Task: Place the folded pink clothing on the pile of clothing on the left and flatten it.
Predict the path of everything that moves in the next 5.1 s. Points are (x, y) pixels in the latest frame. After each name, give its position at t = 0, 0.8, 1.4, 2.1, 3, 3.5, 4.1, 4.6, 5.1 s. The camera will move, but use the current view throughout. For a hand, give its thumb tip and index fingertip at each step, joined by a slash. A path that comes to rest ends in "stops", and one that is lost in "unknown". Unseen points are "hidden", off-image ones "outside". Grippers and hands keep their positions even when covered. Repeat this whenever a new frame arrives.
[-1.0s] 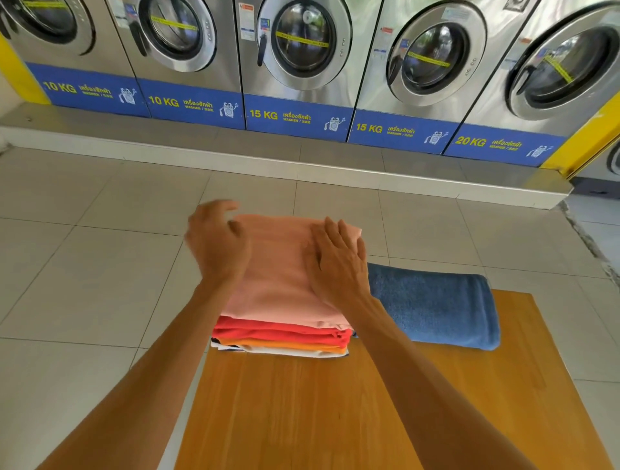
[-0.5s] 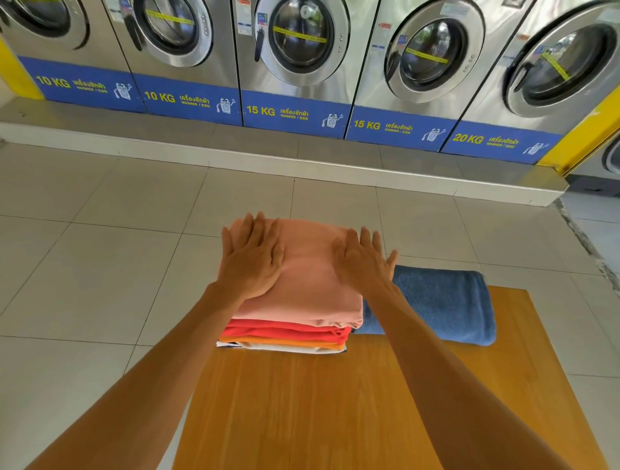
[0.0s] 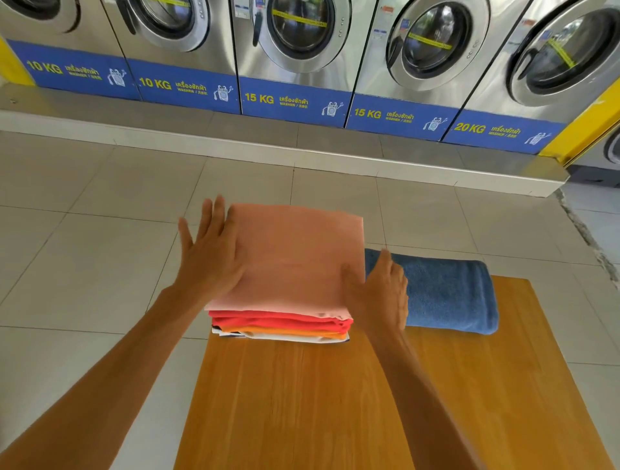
left hand: (241, 234)/(231, 202) (335, 293)/(319, 234) (277, 246)/(269, 216) (280, 249)/(264, 221) (235, 214)/(238, 255) (289, 236)/(279, 208) (238, 225)/(230, 202) (309, 239)/(302, 211) (298, 238)/(285, 211)
right hand: (348, 262)/(384, 251) (348, 308)/(354, 304) (308, 241)/(313, 218) (303, 244)/(312, 219) (325, 237)/(330, 224) (342, 246)/(351, 225) (366, 237)/(365, 232) (356, 221)/(366, 245) (377, 234)/(367, 232)

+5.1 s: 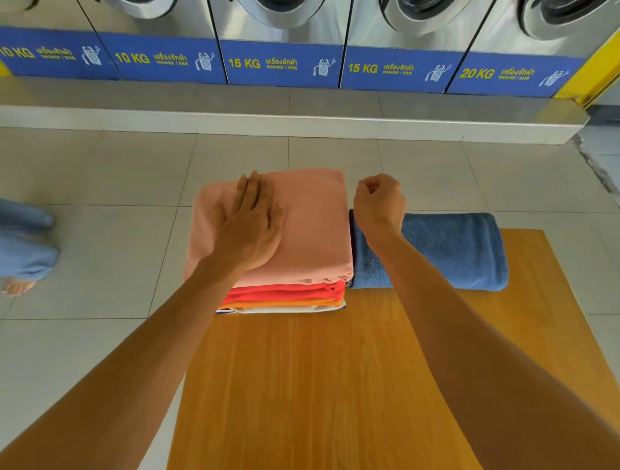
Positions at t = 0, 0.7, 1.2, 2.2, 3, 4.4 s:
left hand: (279, 203)/(264, 175) (191, 178)/(198, 205) (210, 179)/(205, 191) (185, 225)/(192, 242) (236, 197)/(244, 169) (263, 210)/(247, 183)
right hand: (368, 192)/(357, 191) (292, 204)/(303, 175) (274, 213)/(282, 182) (273, 211)/(281, 183) (253, 254)/(297, 191) (289, 206)/(311, 183)

